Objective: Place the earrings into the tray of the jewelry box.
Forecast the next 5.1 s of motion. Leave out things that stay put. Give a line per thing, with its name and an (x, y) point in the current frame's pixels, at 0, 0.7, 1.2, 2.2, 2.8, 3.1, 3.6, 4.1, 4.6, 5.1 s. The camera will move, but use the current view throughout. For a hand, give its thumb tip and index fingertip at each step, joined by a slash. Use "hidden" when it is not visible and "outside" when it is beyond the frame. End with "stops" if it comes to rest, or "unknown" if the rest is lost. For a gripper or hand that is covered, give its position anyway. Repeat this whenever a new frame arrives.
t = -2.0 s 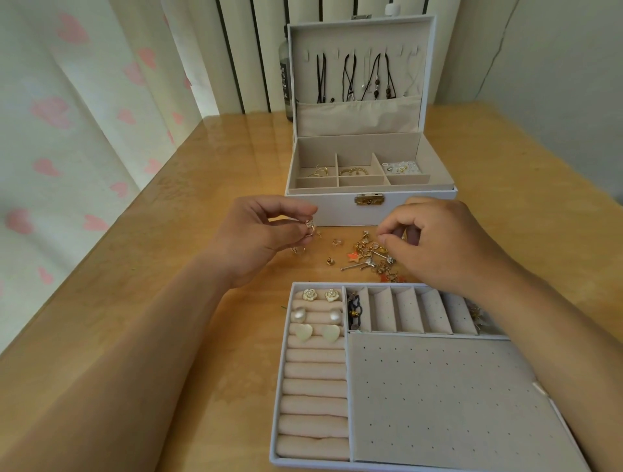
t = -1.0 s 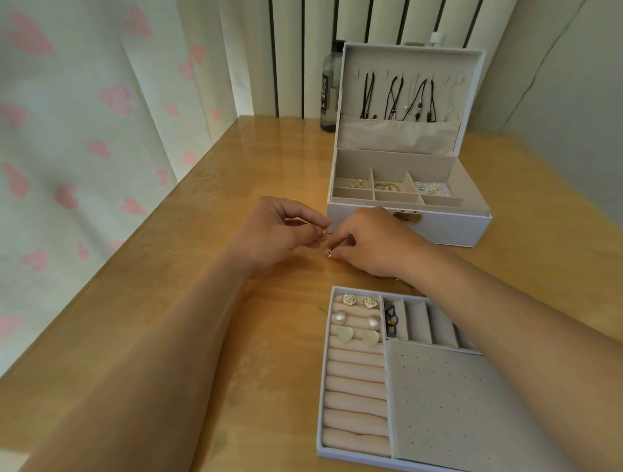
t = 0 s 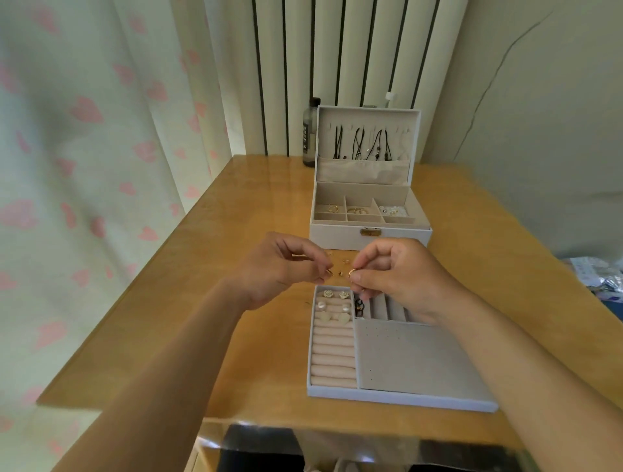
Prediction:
small gold earring: (328, 272) (324, 301) (326, 311) (323, 315) (329, 327) (327, 323) hidden hidden hidden hidden
small gold earring: (351, 273) (345, 305) (348, 312) (348, 317) (340, 327) (340, 323) hidden hidden hidden hidden
left hand: (326, 272)/(332, 266) (316, 302)/(324, 289) (318, 308)/(324, 297) (316, 314)/(330, 308) (321, 321)/(330, 324) (316, 318)/(325, 319) (320, 321)/(331, 326) (320, 322)/(335, 329) (320, 321)/(335, 330) (323, 317)/(340, 324)
right hand: (352, 278)/(356, 270) (352, 305)/(347, 300) (356, 307)/(352, 306) (350, 316)/(346, 318) (345, 322)/(338, 329) (348, 318)/(335, 324) (356, 317)/(337, 328) (354, 317)/(333, 328) (353, 319)/(328, 328) (357, 314)/(335, 320)

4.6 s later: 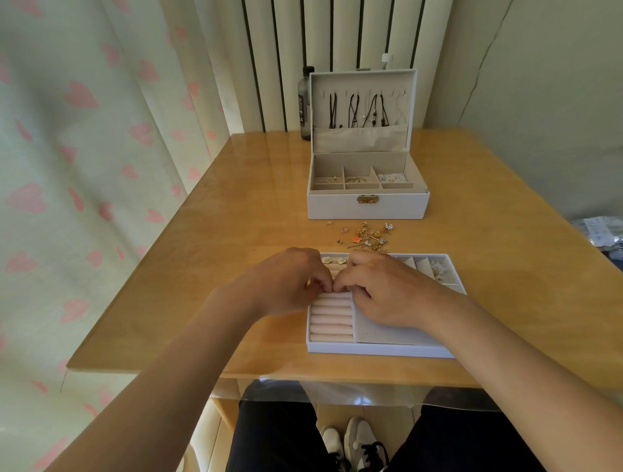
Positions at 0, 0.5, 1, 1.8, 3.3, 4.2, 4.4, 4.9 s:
gold rhinestone bow earring: hidden hidden hidden hidden (369, 227) (365, 251) stops
orange star earring: (355, 239) (355, 239) (355, 239) (355, 239) (372, 219) (371, 219) (369, 217) (403, 242)
left hand: (318, 284)/(333, 292) (321, 280)/(338, 286) (349, 230)/(353, 229) (352, 224)/(362, 217) (365, 224)/(369, 208) (366, 226)/(369, 212) (362, 221)/(363, 212) (355, 243)/(360, 239)
right hand: (349, 281)/(326, 291) (353, 275)/(333, 283) (399, 221)/(387, 222) (389, 221)/(379, 218) (383, 215)/(376, 215) (375, 208)/(375, 211) (379, 206)/(378, 209) (401, 231)/(398, 236)

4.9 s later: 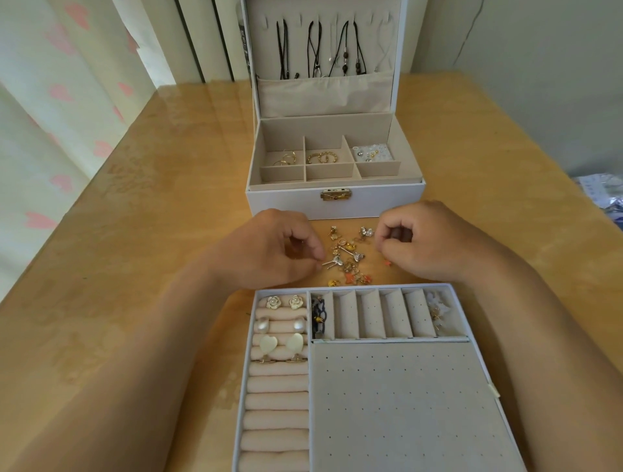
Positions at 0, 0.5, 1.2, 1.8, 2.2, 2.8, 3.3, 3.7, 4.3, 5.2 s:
gold rhinestone bow earring: (334, 283) (341, 281) (317, 224) (314, 223) (323, 222) (294, 270) (259, 361) (258, 372) (253, 384) (260, 382)
gold rhinestone bow earring: (349, 246) (349, 246) (346, 240) (349, 232) (348, 219) (323, 281) (282, 367) (292, 379) (281, 395) (281, 403)
left hand: (319, 265)/(327, 260) (334, 277)/(346, 273) (314, 220)/(316, 219) (307, 226)/(316, 219) (319, 238)/(326, 216) (285, 276)/(300, 261) (263, 373)/(272, 340) (245, 368)/(260, 360) (244, 375)/(260, 370) (253, 374)/(264, 366)
right hand: (385, 244)/(381, 254) (385, 237)/(365, 237) (349, 243)/(340, 235) (350, 233)/(341, 228) (349, 224)/(342, 213) (323, 282)/(318, 268) (294, 361)/(284, 340) (302, 365)/(293, 354) (281, 383)/(301, 376) (298, 382)/(293, 389)

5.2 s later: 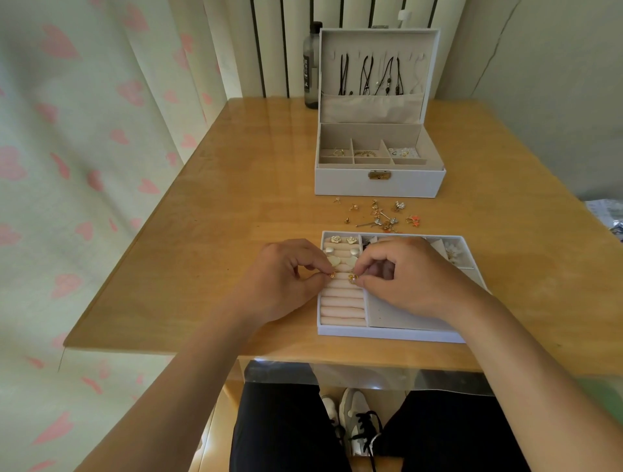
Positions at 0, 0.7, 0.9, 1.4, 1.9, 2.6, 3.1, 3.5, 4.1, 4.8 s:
left hand: (324, 277)/(334, 270) (317, 277)/(326, 267) (320, 277)/(328, 270) (327, 281)/(333, 276) (328, 279)/(329, 278) (329, 278)/(338, 277) (329, 279)/(337, 277) (329, 280)/(336, 277) (340, 280)/(334, 278) (341, 278)/(339, 275)
right hand: (357, 279)/(355, 281) (349, 282)/(354, 280) (348, 281)/(355, 282) (346, 282)/(355, 283) (347, 281)/(355, 281) (352, 278)/(352, 282) (353, 279)/(349, 279) (353, 279)/(352, 283) (342, 278)/(362, 283) (347, 278)/(356, 281)

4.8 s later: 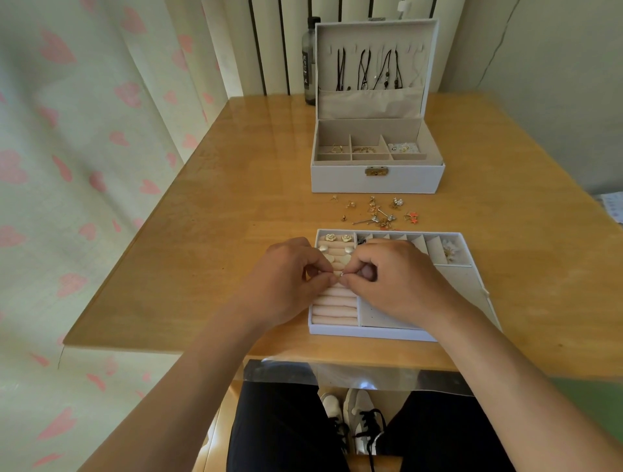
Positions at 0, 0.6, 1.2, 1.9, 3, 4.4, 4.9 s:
left hand: (334, 276)/(333, 274) (328, 274)/(332, 271) (311, 277)/(332, 272) (321, 278)/(340, 272) (323, 276)/(336, 273) (378, 191)/(390, 182) (382, 194)/(402, 194)
right hand: (340, 276)/(349, 280) (345, 272)/(342, 276) (360, 271)/(343, 275) (354, 272)/(336, 272) (358, 267)/(343, 272) (422, 195)/(411, 194) (405, 200)/(401, 200)

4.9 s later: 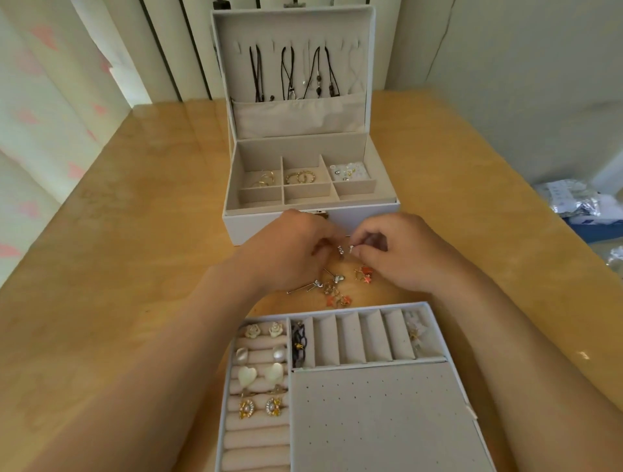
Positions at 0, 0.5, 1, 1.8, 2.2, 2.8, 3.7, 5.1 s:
silver crystal stud earring: (351, 249) (347, 236) (332, 240) (297, 258) (288, 262) (289, 257) (255, 345) (241, 442)
silver crystal stud earring: (341, 251) (341, 251) (341, 251) hidden hidden hidden (289, 354) (268, 444)
left hand: (324, 247)/(349, 244) (340, 242)/(348, 237) (324, 246)/(323, 242) (289, 263)/(308, 260) (290, 263)/(295, 263) (288, 264)/(298, 255) (254, 345)/(256, 338) (235, 425)/(240, 423)
right hand: (354, 250)/(350, 252) (350, 233)/(347, 240) (356, 225)/(353, 234) (338, 260)/(330, 260) (333, 240)/(315, 231) (319, 252)/(313, 249) (292, 350)/(287, 348) (281, 422)/(267, 437)

